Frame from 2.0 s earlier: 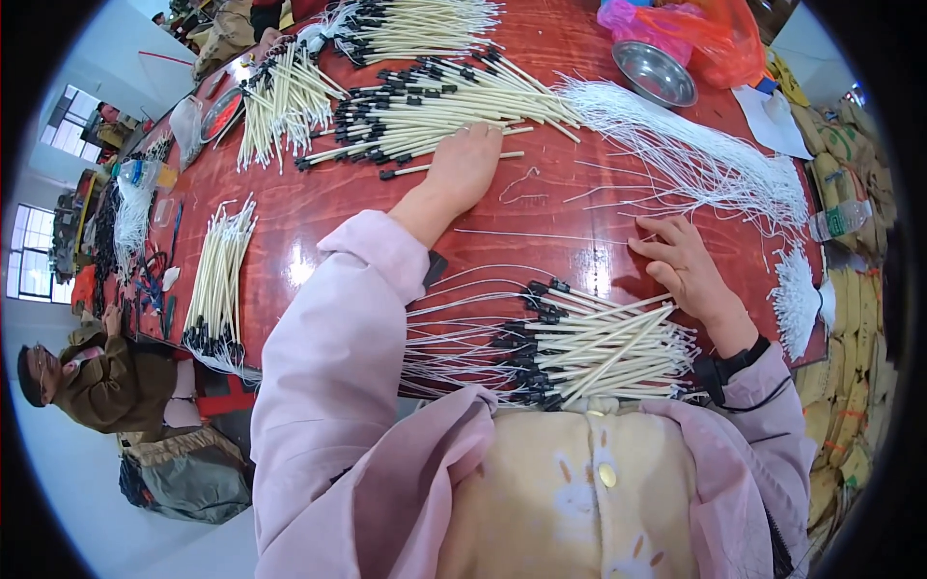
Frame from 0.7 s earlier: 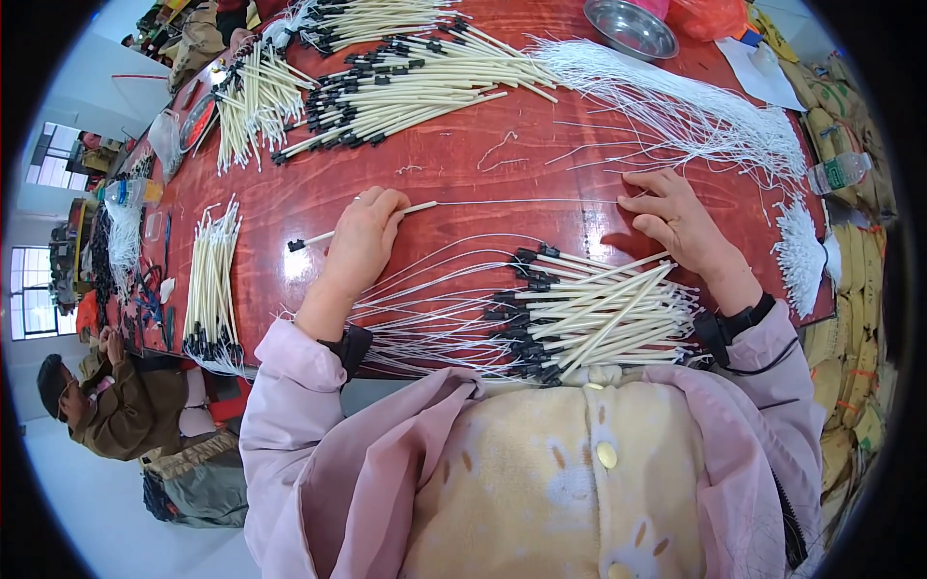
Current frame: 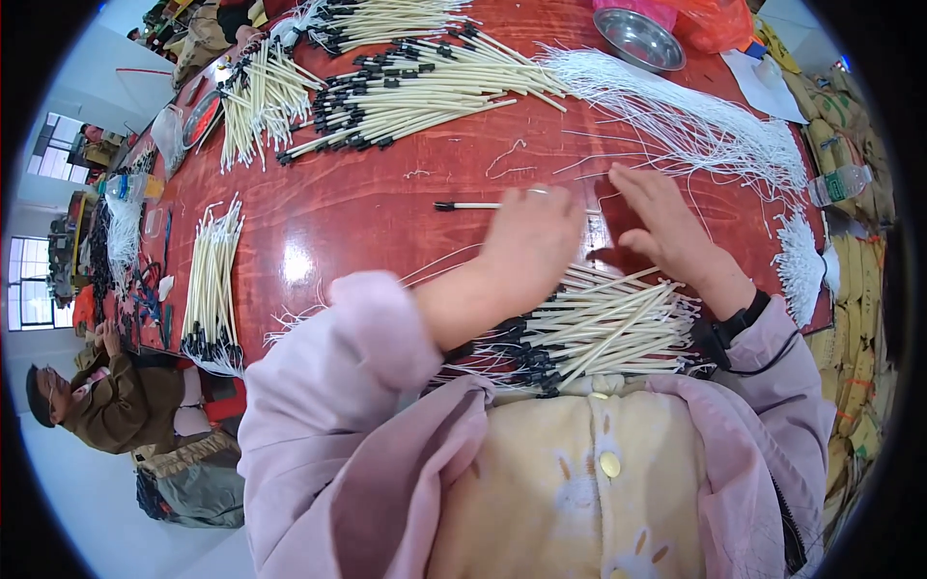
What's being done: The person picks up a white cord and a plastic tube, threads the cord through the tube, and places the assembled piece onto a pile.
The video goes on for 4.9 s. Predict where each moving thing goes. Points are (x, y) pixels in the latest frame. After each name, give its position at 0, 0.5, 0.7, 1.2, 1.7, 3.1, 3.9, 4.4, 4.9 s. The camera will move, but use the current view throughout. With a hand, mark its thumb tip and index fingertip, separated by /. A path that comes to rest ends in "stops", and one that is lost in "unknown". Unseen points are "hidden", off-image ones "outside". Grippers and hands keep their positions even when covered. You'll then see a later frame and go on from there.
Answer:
cream plastic tube with black tip: (510, 206) (511, 216) (513, 221) (614, 272) hidden hidden hidden hidden hidden
cream plastic tube with black tip: hidden hidden hidden hidden hidden hidden hidden (415, 128) (333, 232)
thin white cord: (594, 211) (532, 230) (505, 239) (431, 265) hidden hidden hidden hidden hidden
thin white cord: hidden hidden hidden hidden (653, 189) (520, 211) (521, 207) (513, 205) (513, 202)
left hand: (565, 241)/(566, 223) (450, 217)/(447, 216) (453, 217)/(453, 213) (236, 295)/(235, 298) (609, 207)/(605, 193) (431, 241)/(433, 236) (412, 207)/(406, 195) (464, 114)/(471, 107) (381, 209)/(387, 199)
right hand: (612, 246)/(611, 179) (570, 218)/(572, 208) (570, 212)/(577, 212) (670, 280)/(678, 261) (658, 273)/(665, 227) (613, 235)/(605, 176) (624, 254)/(624, 203) (628, 248)/(626, 206) (628, 243)/(624, 203)

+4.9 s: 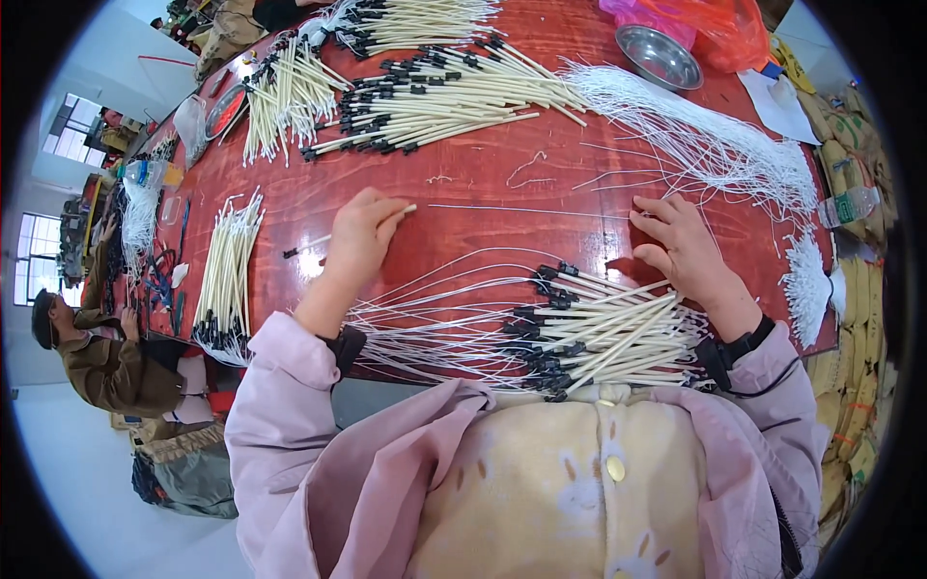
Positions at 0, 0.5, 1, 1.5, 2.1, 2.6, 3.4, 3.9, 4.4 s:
cream plastic tube with black tip: (350, 230) (356, 228) (356, 224) (359, 219) (510, 214) (539, 232) (609, 271) hidden hidden
thin white cord: (529, 210) (526, 210) (530, 209) (529, 209) hidden hidden (396, 259) hidden hidden
left hand: (400, 210)/(406, 200) (407, 212)/(412, 199) (408, 210)/(413, 197) (412, 206)/(417, 194) (582, 234)/(579, 226) (464, 246)/(445, 231) (250, 252)/(245, 248) (583, 352)/(590, 273) (578, 377)/(612, 307)
right hand: (639, 255)/(636, 216) (636, 257)/(636, 215) (635, 258)/(637, 217) (634, 258)/(636, 217) (599, 270)/(600, 204) (605, 248)/(593, 214) (672, 278)/(681, 276) (707, 283)/(713, 266) (671, 204)/(656, 185)

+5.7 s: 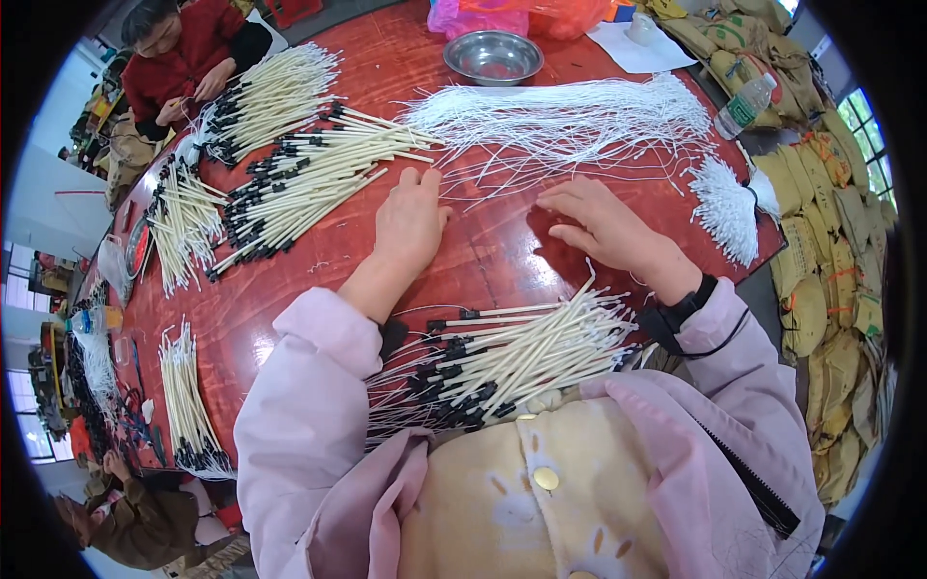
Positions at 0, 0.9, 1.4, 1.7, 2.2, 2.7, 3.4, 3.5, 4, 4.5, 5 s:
cream plastic tube with black tip: hidden hidden hidden hidden hidden hidden (299, 220) (288, 241) (294, 322) (295, 311) (295, 308)
thin white cord: (500, 190) (448, 258) (438, 250) (427, 246) (431, 253) (435, 257) (433, 263) (435, 261) (430, 260) (430, 257) hidden
left hand: (445, 205)/(435, 187) (387, 294)/(384, 292) (375, 288)/(375, 291) (363, 274)/(368, 281) (362, 275)/(357, 280) (366, 280)/(356, 284) (330, 205)/(335, 196) (336, 225)/(339, 211) (337, 299)/(338, 283) (343, 293)/(345, 277) (339, 288)/(342, 271)
right hand: (557, 232)/(539, 202) (528, 270)/(504, 221) (527, 254)/(502, 198) (519, 271)/(492, 218) (526, 280)/(502, 221) (526, 286)/(513, 223) (523, 286)/(516, 229) stops

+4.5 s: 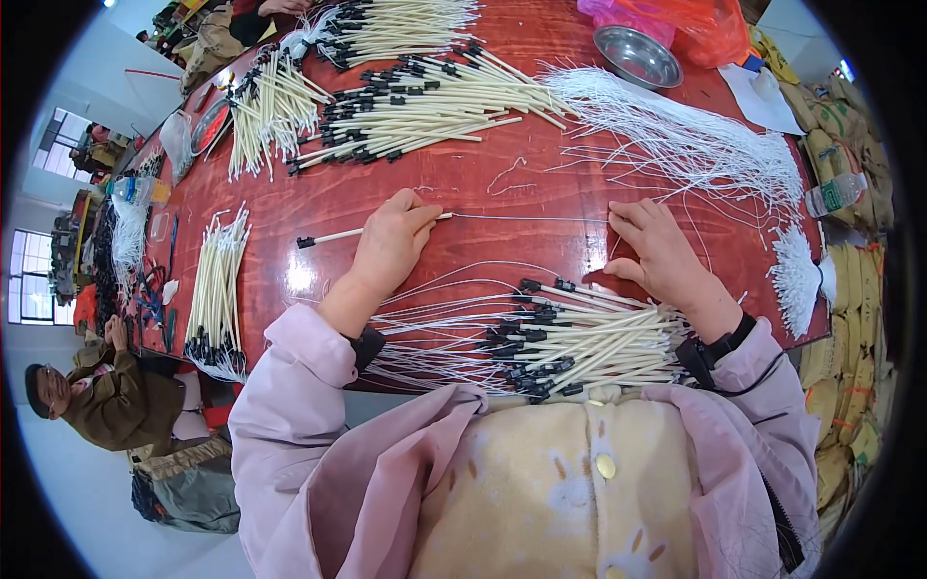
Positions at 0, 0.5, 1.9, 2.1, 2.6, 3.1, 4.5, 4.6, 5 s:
cream plastic tube with black tip: (374, 229) (374, 226) (512, 244) (510, 245) (501, 247) (495, 244) hidden hidden hidden
left hand: (430, 225)/(438, 210) (427, 219)/(437, 204) (429, 276)/(418, 253) (445, 276)/(436, 252) (445, 277)/(442, 258) (434, 268)/(430, 266) (629, 325)/(626, 305) (627, 340)/(624, 320) (613, 347)/(610, 330)

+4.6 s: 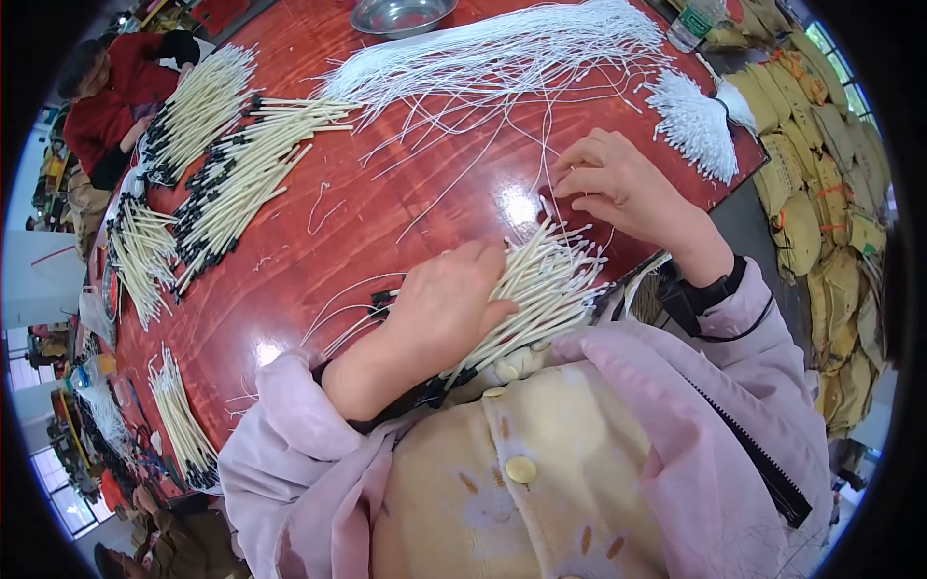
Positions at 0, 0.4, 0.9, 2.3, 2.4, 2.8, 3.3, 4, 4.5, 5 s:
cream plastic tube with black tip: hidden hidden hidden hidden hidden hidden hidden hidden (250, 219) (264, 328)
thin white cord: hidden hidden hidden (453, 147) (441, 161) (416, 212) (396, 217) (399, 232) (396, 231) hidden
left hand: (505, 299)/(492, 281) (499, 310)/(487, 295) (499, 309)/(488, 296) (376, 180)/(398, 192) (353, 192)/(371, 203) (334, 254)/(335, 265) (326, 260)/(336, 272) (290, 219)/(278, 216) (271, 216)/(273, 203) (288, 309)/(287, 297)
right hand: (581, 202)/(567, 191) (570, 200)/(566, 195) (586, 199)/(580, 195) (531, 122)/(535, 113) (530, 142)/(533, 133) (517, 184)/(501, 151) (504, 232)/(480, 171) stops

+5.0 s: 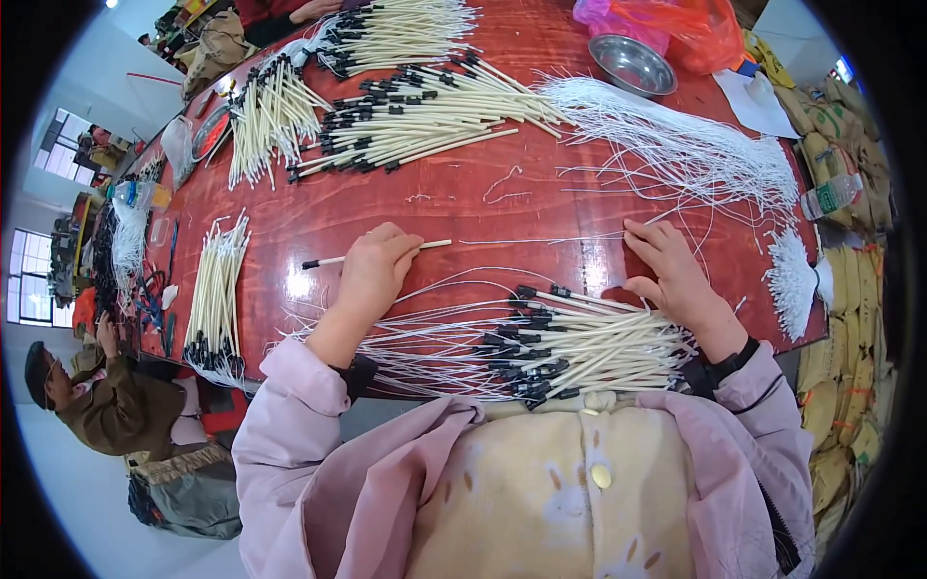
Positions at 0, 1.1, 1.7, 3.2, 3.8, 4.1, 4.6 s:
cream plastic tube with black tip: (377, 255) (509, 243) (501, 243) hidden hidden hidden hidden
thin white cord: hidden hidden hidden (681, 226) (536, 225) (523, 234) (525, 232)
left hand: (412, 251)/(417, 240) (562, 269)/(563, 254) (451, 253)/(443, 237) (640, 267)/(639, 255) (443, 252)/(446, 247) (441, 251)/(444, 245) (437, 241)/(431, 229)

